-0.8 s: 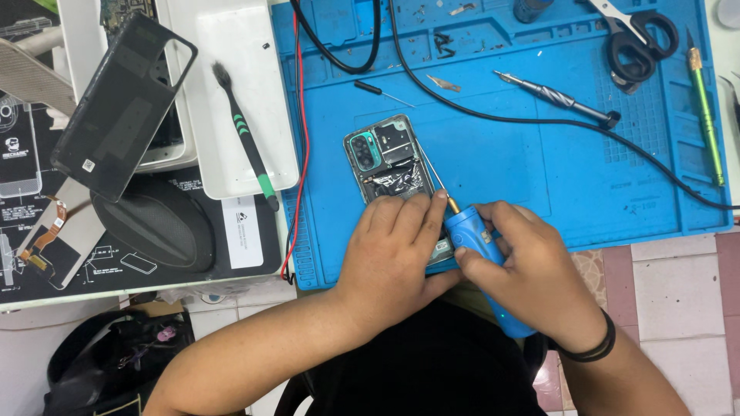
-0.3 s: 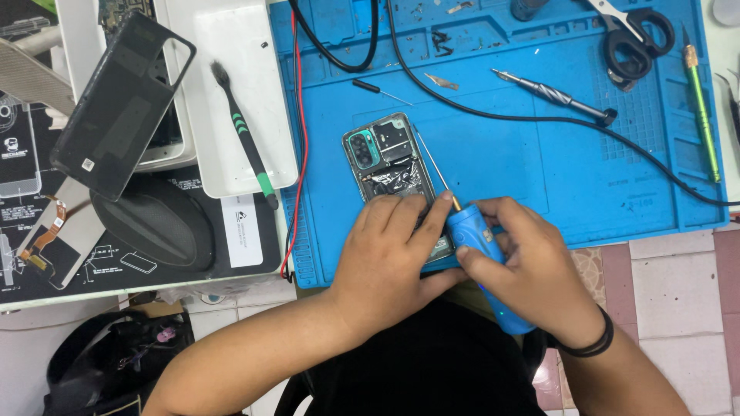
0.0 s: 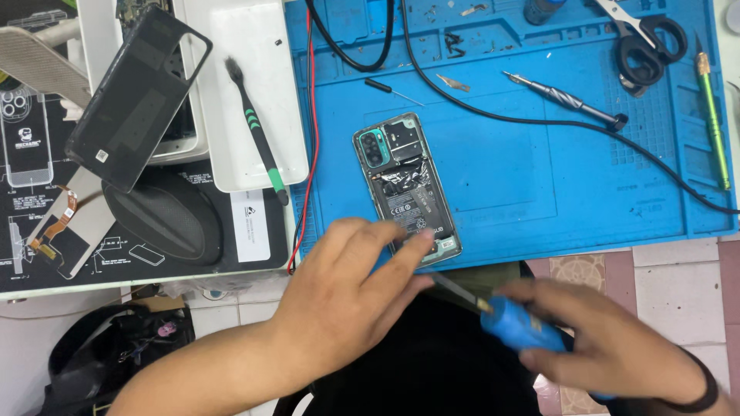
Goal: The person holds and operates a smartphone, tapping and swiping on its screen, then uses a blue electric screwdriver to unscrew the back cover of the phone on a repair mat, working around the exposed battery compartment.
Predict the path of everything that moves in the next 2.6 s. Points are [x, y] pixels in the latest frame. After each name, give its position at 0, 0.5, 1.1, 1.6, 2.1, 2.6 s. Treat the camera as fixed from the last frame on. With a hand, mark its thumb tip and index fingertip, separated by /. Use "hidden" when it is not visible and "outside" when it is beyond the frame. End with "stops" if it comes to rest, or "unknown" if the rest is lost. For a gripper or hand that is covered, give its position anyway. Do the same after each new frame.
blue electric screwdriver: [526, 328] [491, 401] [554, 362] [560, 352] [568, 286] [507, 264]
left hand: [417, 297]/[418, 259] [391, 409]/[381, 401] [383, 386]/[376, 384] [245, 267]/[234, 255] [346, 347]/[343, 331] [446, 244]/[438, 176]
right hand: [525, 355]/[496, 296] outside/[463, 409] [547, 371]/[527, 368] [555, 357]/[533, 334] [553, 276]/[535, 226] [474, 242]/[488, 218]

